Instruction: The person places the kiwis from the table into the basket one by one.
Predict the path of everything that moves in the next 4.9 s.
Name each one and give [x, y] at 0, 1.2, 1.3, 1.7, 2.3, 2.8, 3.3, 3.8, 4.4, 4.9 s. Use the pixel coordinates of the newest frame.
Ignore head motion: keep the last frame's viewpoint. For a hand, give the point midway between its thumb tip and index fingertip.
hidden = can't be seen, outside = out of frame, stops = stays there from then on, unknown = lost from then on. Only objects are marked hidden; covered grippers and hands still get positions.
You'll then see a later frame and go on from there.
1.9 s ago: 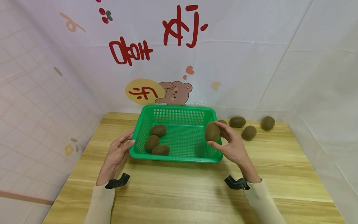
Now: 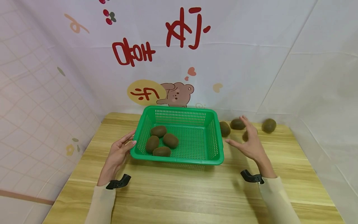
brown kiwi: [246, 136] [246, 136] [246, 136] [246, 136] [250, 135] [249, 135] [248, 133] [245, 131] [239, 128] [231, 128]
right hand: [236, 129] [252, 130] [253, 130] [254, 132] [254, 134] [253, 134] [252, 132] [249, 130] [242, 129] [233, 129]

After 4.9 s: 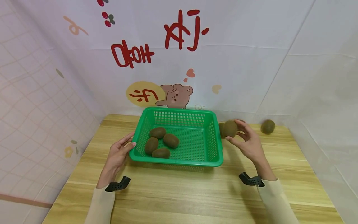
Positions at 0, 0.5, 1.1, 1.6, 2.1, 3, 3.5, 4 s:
brown kiwi: [230, 129] [220, 131] [211, 134] [175, 130] stops
right hand: [232, 130] [222, 132] [213, 135] [216, 134] [222, 131] [229, 128] [227, 127] [226, 129]

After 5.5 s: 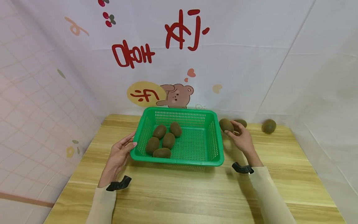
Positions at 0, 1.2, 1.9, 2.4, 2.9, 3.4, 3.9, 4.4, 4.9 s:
brown kiwi: [227, 126] [221, 123] [209, 126] [182, 153] stops
right hand: [230, 126] [224, 124] [212, 126] [210, 128] [213, 127] [220, 123] [229, 120] [237, 121] [240, 120]

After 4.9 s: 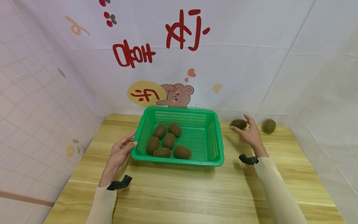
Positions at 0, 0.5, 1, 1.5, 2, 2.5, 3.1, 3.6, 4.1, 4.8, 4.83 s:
brown kiwi: [238, 124] [238, 124] [239, 125] [239, 125] [239, 124] [236, 123] [233, 121] [228, 121] [221, 123] [213, 127] [213, 127]
right hand: [240, 120] [240, 120] [239, 122] [239, 122] [239, 122] [236, 121] [233, 120] [227, 120] [221, 122] [211, 127] [211, 127]

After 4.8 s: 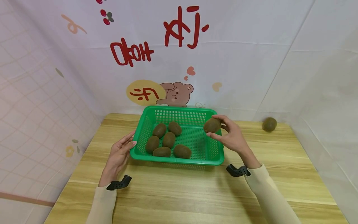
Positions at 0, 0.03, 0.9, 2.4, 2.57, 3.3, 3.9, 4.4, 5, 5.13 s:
brown kiwi: [213, 126] [213, 126] [190, 131] stops
right hand: [211, 126] [211, 126] [217, 123] [249, 118] [252, 118] [264, 118] [270, 119] [272, 122] stops

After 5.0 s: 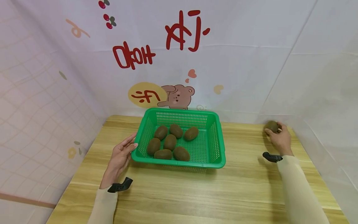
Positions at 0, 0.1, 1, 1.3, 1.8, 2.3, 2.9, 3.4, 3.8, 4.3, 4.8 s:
brown kiwi: [271, 127] [271, 127] [265, 124] [262, 123] [256, 124] [251, 125] [243, 125] [232, 124] [222, 126] [212, 128] [210, 132]
right hand: [276, 125] [276, 125] [269, 121] [265, 122] [259, 123] [254, 123] [245, 125] [234, 125] [223, 126] [213, 129] [210, 132]

